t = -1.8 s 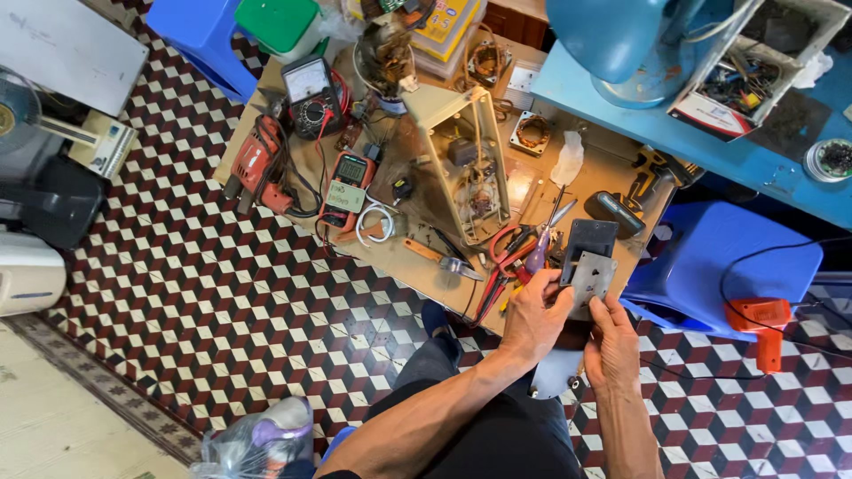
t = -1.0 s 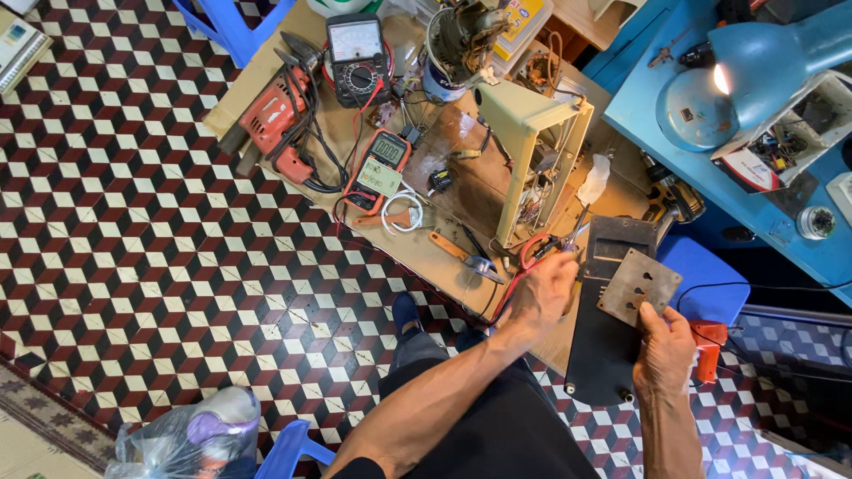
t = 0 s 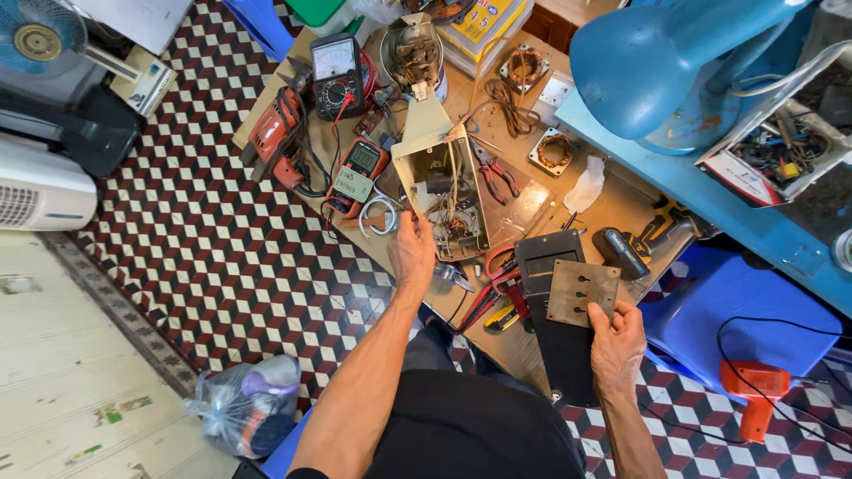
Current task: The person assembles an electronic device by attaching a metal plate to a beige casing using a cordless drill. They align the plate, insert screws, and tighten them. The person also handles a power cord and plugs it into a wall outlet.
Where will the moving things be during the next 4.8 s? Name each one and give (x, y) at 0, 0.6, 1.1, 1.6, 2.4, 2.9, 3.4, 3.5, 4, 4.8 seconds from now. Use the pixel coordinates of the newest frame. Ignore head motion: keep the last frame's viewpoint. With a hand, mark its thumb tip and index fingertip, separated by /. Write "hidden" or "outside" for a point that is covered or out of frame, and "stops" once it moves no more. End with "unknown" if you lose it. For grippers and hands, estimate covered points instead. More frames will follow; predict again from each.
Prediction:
square metal plate with keyhole slots: (583, 294) (565, 290) (568, 279) (565, 278) (490, 238) (510, 237) (503, 246) (500, 245) (460, 216) (440, 193)
black plastic cover panel: (564, 327) (549, 321) (550, 308) (548, 307) (465, 263) (445, 247) (447, 221) (446, 216) (431, 220) (440, 230)
beige fan casing with motor: (438, 180) (439, 181) (438, 178) (439, 180) (434, 141) stops
left hand: (423, 218)/(419, 221) (413, 207)/(407, 209) (412, 210)/(407, 209) (414, 212)/(409, 213) (429, 236)/(439, 230) (413, 221)/(425, 222) (419, 205)/(426, 201) (419, 202)/(426, 200) (412, 198)/(410, 203) (409, 202)/(413, 204)
right hand: (595, 307)/(606, 303) (579, 301)/(588, 297) (581, 289)/(587, 285) (578, 289)/(586, 284) (505, 252)/(511, 241) (538, 251)/(535, 245) (530, 258)/(528, 252) (526, 256)/(524, 250) (484, 226)/(482, 215) (463, 199)/(463, 193)

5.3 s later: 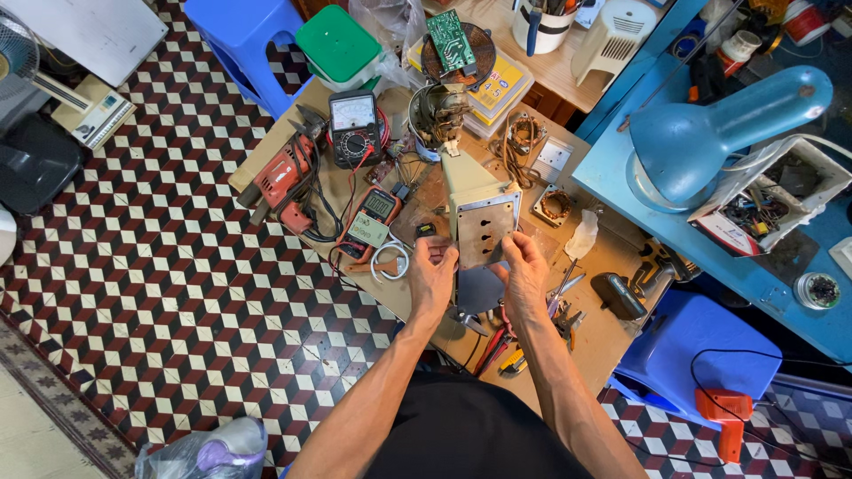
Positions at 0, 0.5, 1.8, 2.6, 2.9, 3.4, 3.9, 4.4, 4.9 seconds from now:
square metal plate with keyhole slots: (485, 234) (487, 231) (486, 229) (553, 335) (546, 337) (529, 336) (525, 340) (525, 336) (500, 288)
black plastic cover panel: (481, 271) (482, 270) (476, 266) (482, 246) (485, 247) (490, 243) (491, 244) (490, 242) (484, 245)
left hand: (453, 246)/(448, 243) (454, 245)/(451, 238) (471, 265)/(457, 266) (475, 262)/(458, 253) (478, 260)/(460, 247) (479, 260)/(463, 246) (479, 259)/(457, 249) (479, 256)/(462, 247) (471, 257)/(456, 253)
right hand: (508, 240)/(503, 235) (510, 233)/(506, 232) (509, 235)/(506, 232) (574, 356)/(568, 350) (568, 355)/(562, 349) (552, 353)/(546, 348) (547, 354)/(540, 350) (547, 349)/(541, 345) (526, 293)/(524, 288)

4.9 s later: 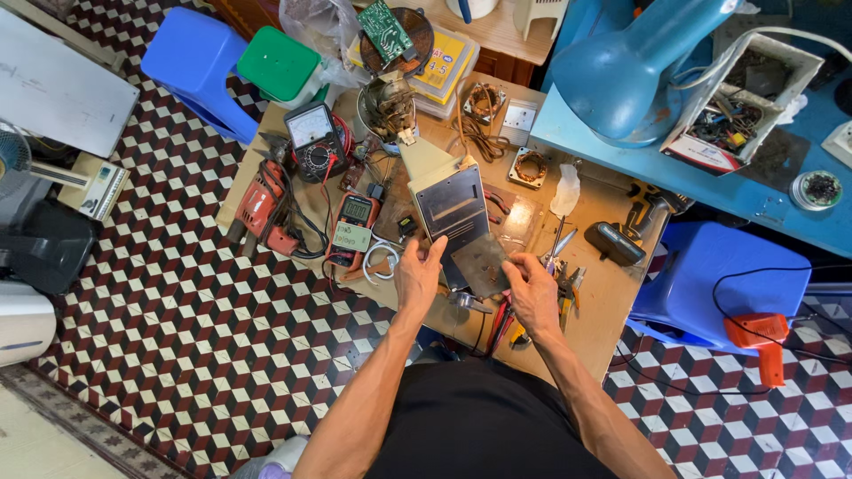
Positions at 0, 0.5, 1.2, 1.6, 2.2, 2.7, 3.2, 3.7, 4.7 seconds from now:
square metal plate with keyhole slots: (482, 265) (478, 266) (453, 212) (450, 211) (470, 206) (454, 209) (450, 208) (483, 215) (553, 225)
black plastic cover panel: (457, 226) (451, 228) (459, 251) (457, 245) (450, 246) (447, 255) (447, 257) (445, 240) (451, 233)
left hand: (444, 241)/(434, 241) (438, 212)/(414, 208) (428, 216)/(419, 218) (423, 224)/(416, 220) (428, 220)/(420, 211) (421, 223)/(417, 214) (420, 225)/(411, 205) (422, 224)/(414, 221) (419, 224)/(416, 210)
right hand: (507, 264)/(506, 260) (501, 262)/(499, 261) (484, 211)/(479, 209) (478, 208)/(476, 205) (487, 230)/(486, 229) (460, 233)/(458, 238) (455, 229)/(453, 235) (492, 238)/(490, 238) (569, 260)/(574, 247)

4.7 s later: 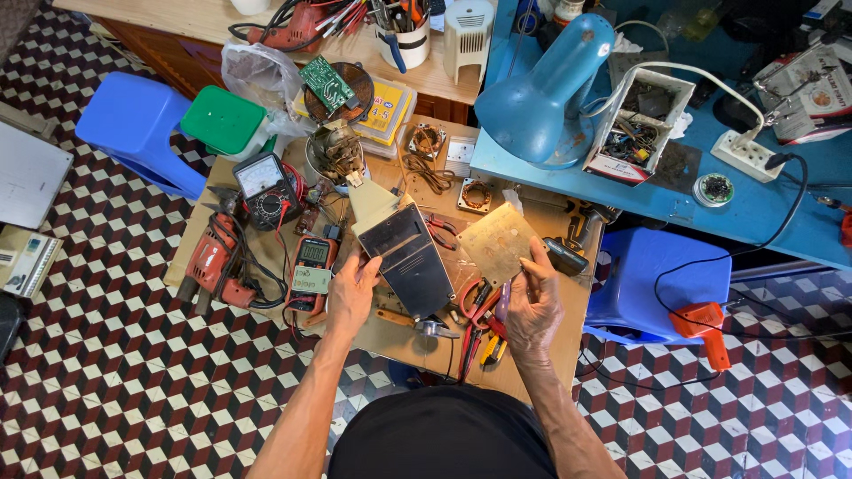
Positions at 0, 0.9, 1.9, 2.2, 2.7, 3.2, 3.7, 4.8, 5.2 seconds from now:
square metal plate with keyhole slots: (501, 243) (412, 242) (408, 243) (400, 241) stops
black plastic cover panel: (409, 262) (414, 280) (404, 279) stops
left hand: (376, 257)/(372, 245) (380, 259)/(369, 241) (372, 263)/(351, 214) (370, 261)/(351, 211) (372, 260)/(354, 209) (372, 260)/(355, 209) (371, 260)/(354, 211) (383, 230)/(384, 209) (385, 228)/(384, 210)
right hand: (519, 274)/(522, 261) (432, 262)/(450, 236) (420, 259)/(439, 235) (415, 256)/(432, 232) (415, 252)/(432, 229) (415, 258)/(431, 235) (415, 252)/(432, 229) stops

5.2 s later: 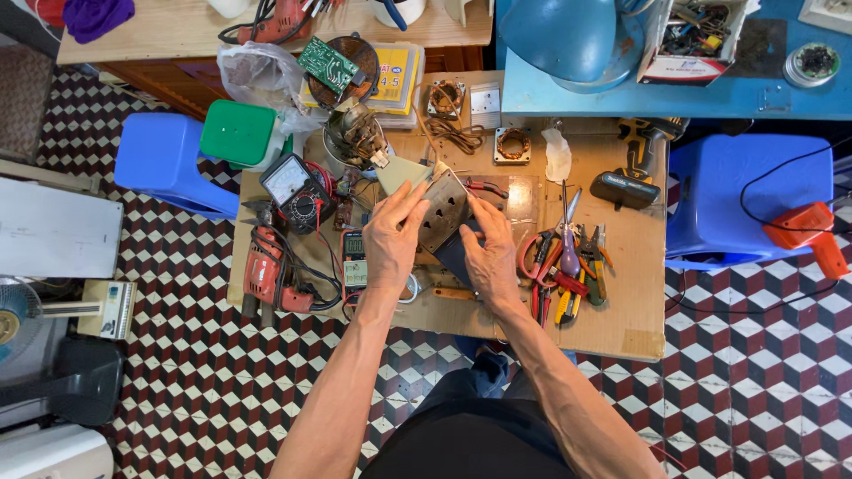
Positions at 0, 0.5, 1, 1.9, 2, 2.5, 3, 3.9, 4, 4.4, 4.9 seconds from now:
black plastic cover panel: (454, 250) (457, 252) (475, 245) (465, 240) (464, 240) (467, 242) (459, 242) stops
left hand: (427, 205)/(421, 185) (422, 212)/(417, 192) (420, 215)/(413, 195) (415, 219)/(379, 206) (415, 226)/(396, 210) (419, 228)/(407, 228) (415, 231)/(403, 228) (434, 247)/(416, 242) (435, 247)/(417, 244) (430, 247)/(414, 243) (428, 239)/(414, 240)
right hand: (464, 229)/(470, 196) (467, 230)/(478, 200) (448, 199)/(434, 180) (453, 217)/(443, 184) (454, 215)/(443, 183) (456, 212)/(445, 186) (453, 215)/(444, 190) (457, 213)/(447, 194) (461, 217)/(449, 196) (456, 224)/(458, 202) (454, 222)/(456, 200)

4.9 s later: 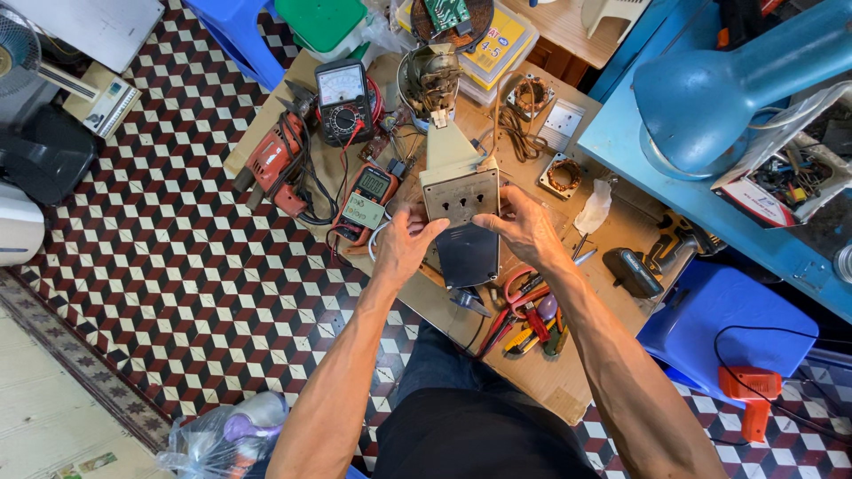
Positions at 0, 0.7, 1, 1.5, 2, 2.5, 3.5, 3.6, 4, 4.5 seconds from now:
square metal plate with keyhole slots: (462, 198) (449, 113) (447, 108) (447, 110) (449, 110) (456, 118) (462, 122) stops
black plastic cover panel: (467, 239) (454, 190) (452, 187) (451, 189) (454, 189) (461, 194) (466, 199) (465, 195) stops
beige fan casing with motor: (451, 156) (448, 92) (446, 87) (446, 87) (448, 85) (454, 91) (458, 95) stops
left hand: (444, 220)/(429, 213) (424, 144)/(413, 141) (422, 140)/(412, 138) (421, 139)/(411, 137) (422, 141)/(411, 137) (433, 148)/(419, 144) (440, 151)/(425, 149) (438, 149)/(423, 145) (449, 167)/(425, 138) (448, 166)/(428, 135)
right hand: (476, 220)/(488, 200) (475, 144)/(477, 141) (472, 140)/(478, 138) (507, 137)/(486, 132) (498, 147)/(481, 135) (483, 146)/(485, 140) (489, 149)/(490, 143) (489, 147)/(488, 141) (489, 148)/(491, 141) (494, 150)/(495, 141)

